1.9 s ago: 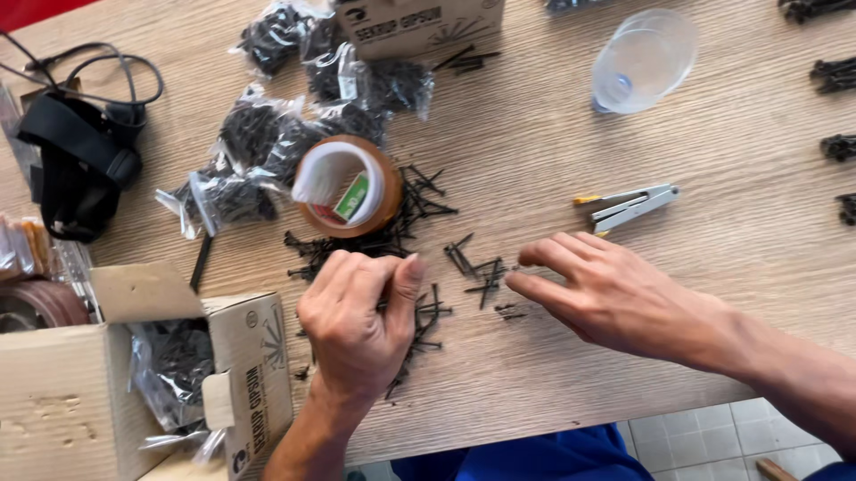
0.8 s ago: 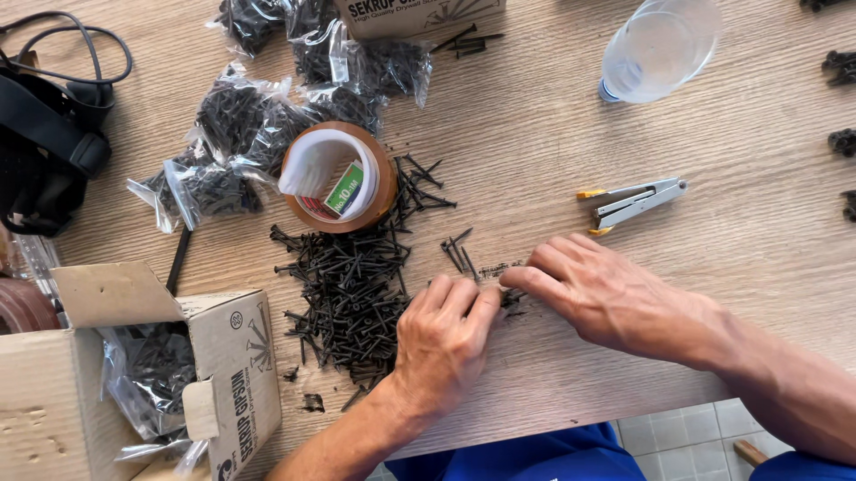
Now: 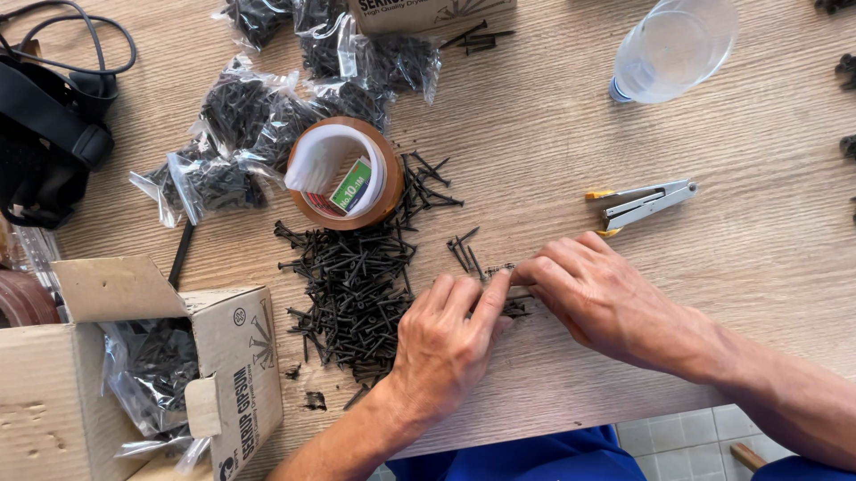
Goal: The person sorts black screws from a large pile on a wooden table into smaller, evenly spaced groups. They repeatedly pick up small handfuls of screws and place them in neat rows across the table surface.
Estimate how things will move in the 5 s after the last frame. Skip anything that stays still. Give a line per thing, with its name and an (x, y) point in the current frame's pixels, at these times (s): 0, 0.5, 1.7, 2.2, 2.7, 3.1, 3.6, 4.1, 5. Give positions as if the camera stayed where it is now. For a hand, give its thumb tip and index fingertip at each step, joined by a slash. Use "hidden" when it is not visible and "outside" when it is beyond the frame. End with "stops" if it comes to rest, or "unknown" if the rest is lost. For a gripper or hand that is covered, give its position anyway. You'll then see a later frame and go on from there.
small bunch of black screws: (511, 302) (513, 301) (505, 309) (521, 338) (520, 342) (521, 338) (526, 351) (528, 347) (505, 307)
left hand: (517, 316)/(502, 274) (490, 309)/(502, 292) (502, 326)/(502, 327) (514, 354)/(517, 347) (515, 352)/(521, 351) (516, 351)/(517, 358) (521, 360)/(523, 369) (521, 360)/(528, 348) (498, 324)/(503, 315)
right hand: (538, 284)/(519, 279) (524, 263)/(488, 262) (460, 282)/(465, 222) (487, 251)/(478, 247) (454, 291)/(454, 289) (505, 296)/(500, 297) (464, 314)/(459, 309) (488, 312)/(492, 310) (493, 291)/(501, 277)

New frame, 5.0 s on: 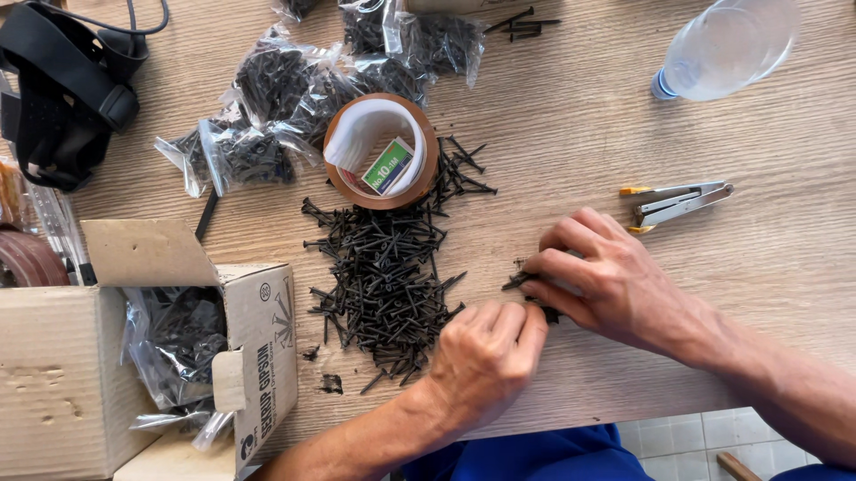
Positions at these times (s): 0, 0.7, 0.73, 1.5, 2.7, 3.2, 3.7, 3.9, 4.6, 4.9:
small bunch of black screws: (540, 299) (548, 308) (547, 308) (539, 305) outside outside outside hidden hidden hidden
small bunch of black screws: hidden hidden hidden hidden hidden hidden hidden hidden (460, 289) (490, 284)
left hand: (524, 317)/(529, 309) (535, 317)/(526, 280) (538, 318)/(525, 280) (512, 303)/(506, 299) outside outside (727, 308)/(732, 307) (557, 272)/(547, 240) (434, 252)/(433, 235) (484, 302)/(481, 275)
right hand: (522, 284)/(530, 270) (553, 330)/(524, 292) (554, 331)/(524, 290) (534, 325)/(524, 290) outside outside (750, 330)/(739, 294) (619, 321)/(603, 307) (500, 280)/(493, 274) (510, 279)/(497, 264)

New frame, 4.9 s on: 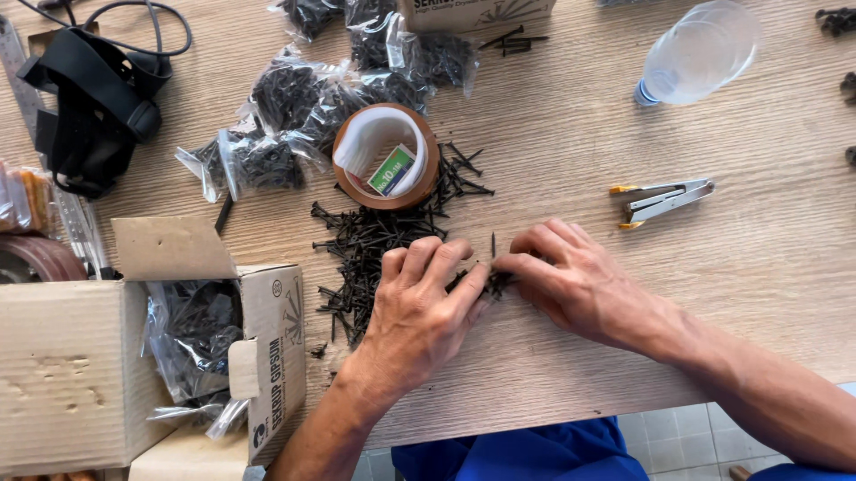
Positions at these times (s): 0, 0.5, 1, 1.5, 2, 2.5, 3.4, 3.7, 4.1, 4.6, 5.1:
small bunch of black screws: (492, 282) (538, 274) (565, 279) (558, 283) (554, 284) (545, 287) (571, 281) (573, 281) (528, 267) (507, 266) (571, 285)
left hand: (487, 298)/(483, 271) (492, 283)/(490, 260) (539, 317)/(544, 311) (538, 314)/(537, 322) (538, 318)/(536, 322) (532, 316)/(530, 322) (536, 318)/(542, 315) (544, 330)/(538, 337) (540, 348)/(532, 368) (536, 352)/(530, 366) (520, 326)/(530, 314)
right hand: (512, 277)/(499, 263) (555, 268)/(554, 262) (603, 284)/(566, 274) (581, 294)/(570, 285) (574, 296)/(564, 286) (554, 288)/(550, 276) (599, 289)/(581, 277) (585, 290)/(585, 277) (508, 282)/(495, 268) (515, 264)/(510, 265) (563, 269)/(556, 261)

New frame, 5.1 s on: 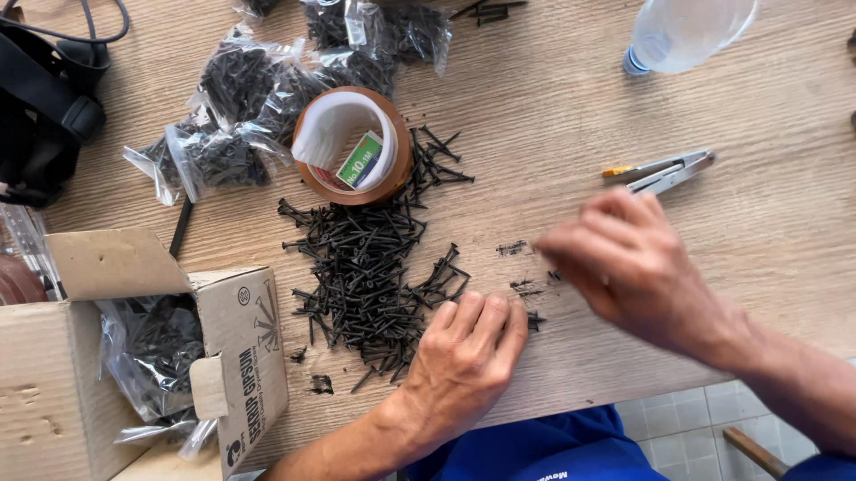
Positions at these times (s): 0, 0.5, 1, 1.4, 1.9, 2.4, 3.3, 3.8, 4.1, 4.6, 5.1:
small bunch of black screws: (552, 277) (552, 277) (552, 277) (559, 270) (566, 264) (538, 282) (525, 319) (529, 316) (597, 320) (667, 304) (849, 272)
left hand: (505, 319)/(514, 305) (508, 325)/(513, 314) (506, 325)/(511, 313) (503, 324)/(511, 312) (522, 323)/(526, 321) (518, 328)/(542, 298) (511, 329)/(520, 282) (528, 322)/(529, 278) (581, 322)/(604, 298) (676, 307)/(687, 278) (810, 276)/outside
right hand: (547, 257)/(539, 250) (467, 186)/(480, 178) (532, 225)/(538, 224) (534, 275)/(532, 270) (575, 279)/(564, 236) (553, 283)/(541, 258) (530, 297)/(528, 284) (533, 330)/(519, 293) (616, 326)/(594, 310) (684, 312)/(663, 292) outside/(853, 255)

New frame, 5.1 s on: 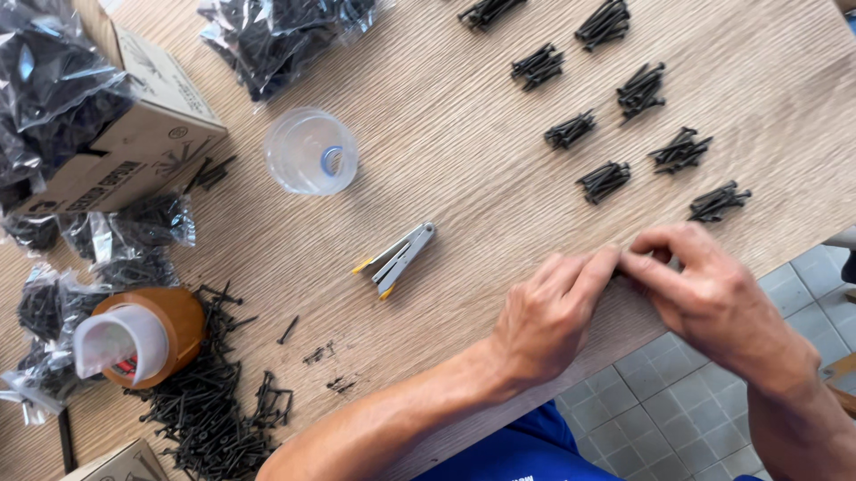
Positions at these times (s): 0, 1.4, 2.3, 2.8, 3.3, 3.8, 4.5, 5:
small bunch of black screws: (621, 269) (645, 233) (645, 233) (645, 233) (645, 233) hidden hidden hidden
small bunch of black screws: hidden hidden (288, 388) (310, 365) (327, 347) (311, 357) (310, 350) (306, 341)
left hand: (582, 288)/(613, 247) (389, 378)/(403, 338) (295, 414)/(262, 406) (321, 396)/(289, 388) (283, 390)/(274, 397) (282, 388)/(273, 401) (225, 416)/(223, 402) (227, 430)/(234, 422)
right hand: (639, 270)/(618, 253) (447, 353)/(434, 341) (297, 376)/(291, 368) (320, 371)/(310, 351) (338, 351)/(332, 340) (315, 359)/(315, 346) (320, 345)/(304, 329) (313, 338)/(299, 330)

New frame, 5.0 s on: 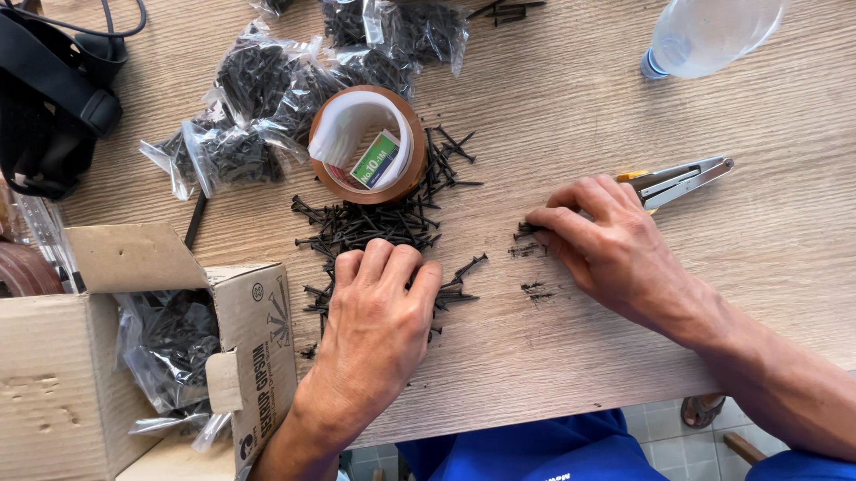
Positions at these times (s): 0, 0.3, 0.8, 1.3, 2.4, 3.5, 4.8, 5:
left hand: (415, 287)/(425, 283) (439, 309)/(434, 313) (432, 326)/(432, 322) (455, 298)/(454, 295) (461, 307)/(457, 309) (481, 294)/(478, 299) (498, 300)/(494, 295) (502, 302)/(499, 300)
right hand: (538, 231)/(529, 216) (511, 260)/(495, 249) (466, 283)/(462, 277) (519, 286)/(502, 262) (504, 284)/(507, 268) (539, 286)/(518, 272) (560, 274)/(519, 261) (558, 271)/(514, 259)

